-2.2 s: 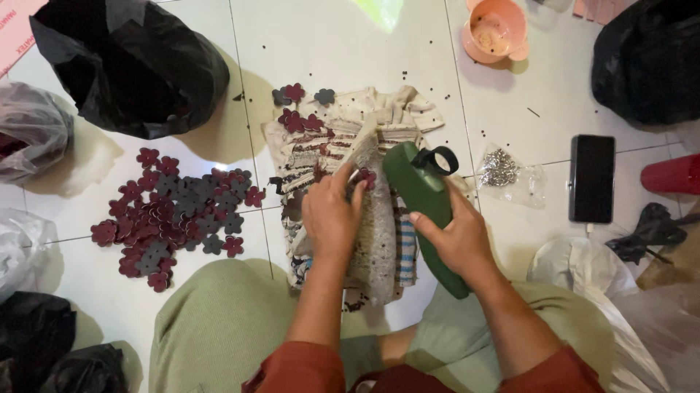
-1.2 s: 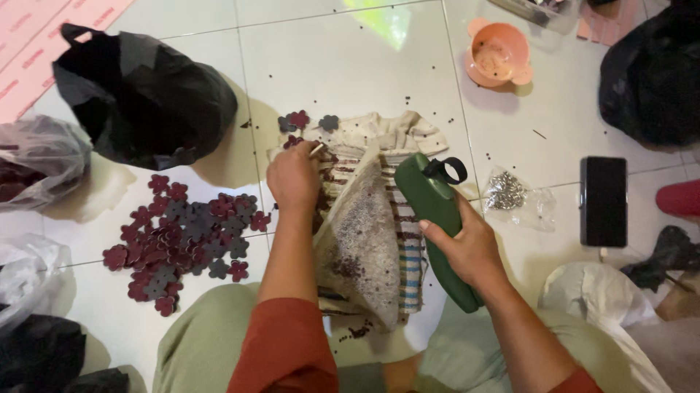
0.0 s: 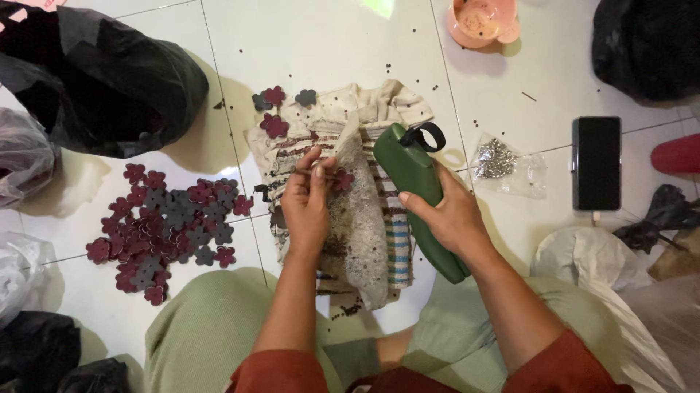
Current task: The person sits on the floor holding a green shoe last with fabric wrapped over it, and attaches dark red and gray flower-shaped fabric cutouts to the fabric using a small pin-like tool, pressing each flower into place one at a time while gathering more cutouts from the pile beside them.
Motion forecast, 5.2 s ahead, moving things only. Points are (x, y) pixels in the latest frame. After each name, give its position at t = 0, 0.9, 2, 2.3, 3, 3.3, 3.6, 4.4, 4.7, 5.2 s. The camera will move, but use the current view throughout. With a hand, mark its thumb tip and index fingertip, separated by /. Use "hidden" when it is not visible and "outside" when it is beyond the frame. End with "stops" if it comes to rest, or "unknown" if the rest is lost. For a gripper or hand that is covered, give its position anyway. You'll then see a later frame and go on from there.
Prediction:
green weight block with black strap: (418, 196) (419, 201) (380, 195) (466, 169) (403, 213) (401, 212) (419, 204) stops
small metal hole punch: (314, 172) (350, 173) hidden hidden (350, 163) (303, 164) (346, 169) (287, 127) (274, 122) (333, 173)
dark red flower cutout: (342, 180) (342, 180) (342, 180) (342, 180) (342, 180) (342, 180) (348, 177) (177, 170) stops
dark red flower cutout: (278, 128) (278, 128) (278, 128) (278, 128) (278, 128) (278, 128) (278, 128) (278, 128) (271, 121) (350, 175)
left hand: (318, 169)/(320, 152) (352, 177)/(351, 160) (366, 181)/(368, 166) (367, 178)/(369, 160) (357, 170)/(351, 143) (305, 160)/(308, 142) (350, 180)/(341, 161) (297, 138)/(284, 127) (282, 125)/(274, 129) (340, 179)/(335, 176)
right hand: (404, 198)/(427, 159) (409, 208)/(442, 158) (382, 229)/(402, 163) (432, 240)/(447, 176) (394, 230)/(420, 174) (397, 234)/(419, 179) (410, 209)/(427, 176) (411, 198)/(428, 165) (411, 198)/(428, 164) (405, 200)/(427, 164)

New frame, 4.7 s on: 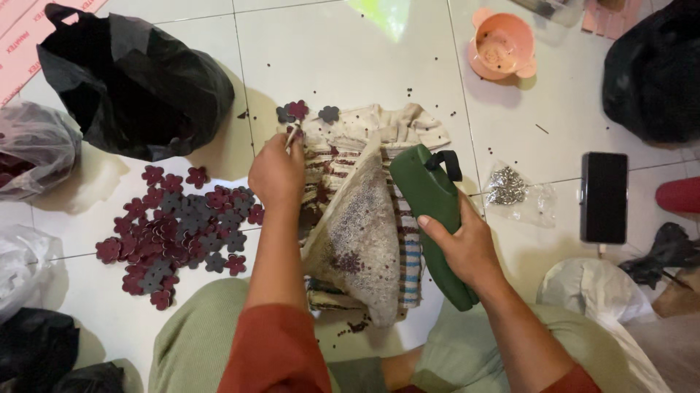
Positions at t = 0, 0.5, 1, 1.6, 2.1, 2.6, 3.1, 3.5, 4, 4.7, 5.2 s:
green weight block with black strap: (432, 221) (429, 220) (425, 221) (423, 222) (423, 222) (614, 190) (427, 205) (416, 218) (406, 211) (419, 235) (437, 210)
small metal hole punch: (292, 135) (347, 189) (330, 181) (332, 186) (354, 183) hidden hidden hidden hidden (325, 176) (350, 186)
dark red flower cutout: (293, 135) (366, 193) (366, 194) (366, 194) (366, 194) (366, 194) (366, 194) (366, 194) (366, 194) (366, 194) (353, 192)
left hand: (300, 139)/(290, 142) (354, 196)/(348, 192) (346, 187)/(339, 180) (350, 189)/(347, 186) (363, 190)/(363, 177) (374, 190)/(372, 172) (376, 197)/(380, 174) (380, 200)/(384, 178) (381, 197)/(383, 180) (337, 183)/(336, 167) (348, 191)/(339, 181)
right hand: (423, 219)/(441, 186) (417, 220)/(440, 187) (415, 220)/(435, 185) (413, 224)/(437, 185) (415, 226)/(438, 186) (432, 249)/(454, 207) (423, 238)/(443, 173) (416, 239)/(437, 183) (404, 232)/(426, 179) (409, 246)/(431, 215) (424, 211)/(449, 178)

